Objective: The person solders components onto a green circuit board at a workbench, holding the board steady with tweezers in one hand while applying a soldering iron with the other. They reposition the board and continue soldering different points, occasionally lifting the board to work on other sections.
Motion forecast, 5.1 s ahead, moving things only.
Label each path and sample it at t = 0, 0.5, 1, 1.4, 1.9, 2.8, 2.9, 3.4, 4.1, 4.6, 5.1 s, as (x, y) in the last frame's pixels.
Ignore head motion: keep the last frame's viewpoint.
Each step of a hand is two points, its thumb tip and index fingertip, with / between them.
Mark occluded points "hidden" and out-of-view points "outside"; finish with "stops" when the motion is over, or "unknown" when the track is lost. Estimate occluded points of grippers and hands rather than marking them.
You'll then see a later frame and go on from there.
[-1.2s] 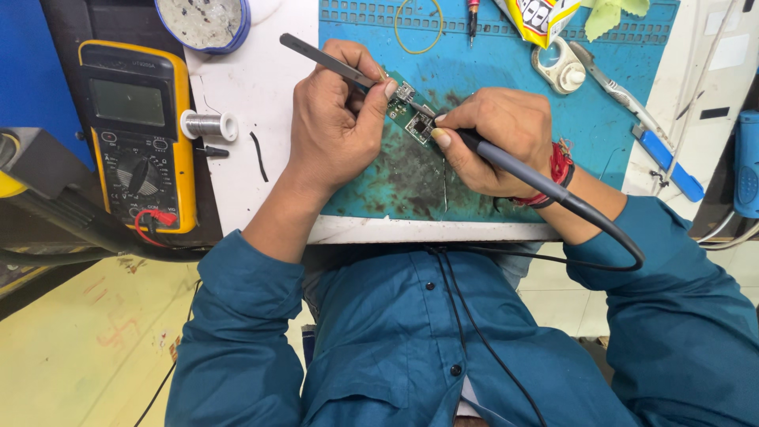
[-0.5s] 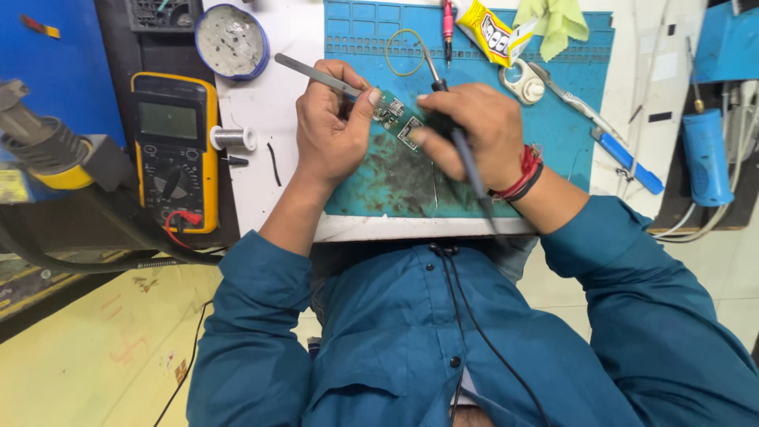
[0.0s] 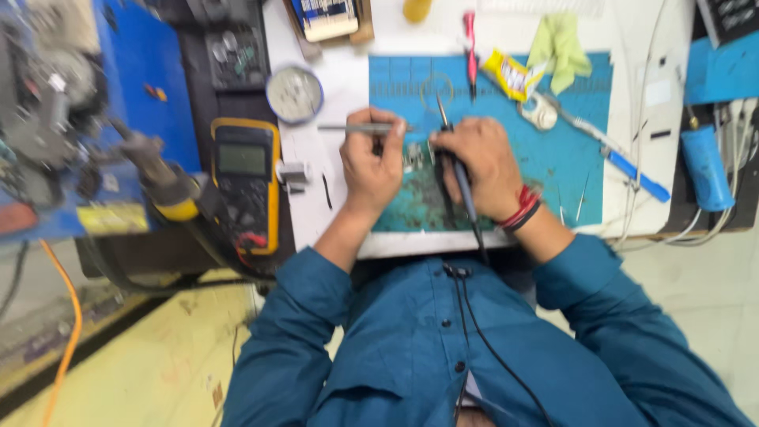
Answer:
metal tweezers: (365, 127) (368, 120) (351, 123) (273, 114) (272, 112) (340, 153) (365, 160) (379, 153) stops
grey soldering iron: (457, 166) (503, 135) (593, 93) (517, 145) (516, 149) (516, 155) (512, 161) (497, 171) stops
left hand: (402, 123)/(388, 117) (399, 115)/(386, 112) (375, 113)/(369, 107) (298, 96)/(291, 88) (295, 93)/(293, 93) (369, 138)/(364, 136) (396, 149)/(388, 144) (407, 147)/(400, 146) stops
right hand: (449, 162)/(435, 139) (478, 127)/(494, 93) (584, 72)/(554, 81) (484, 136)/(477, 131) (482, 139)/(476, 136) (481, 142)/(476, 139) (479, 148)/(475, 144) (459, 156)/(462, 153) stops

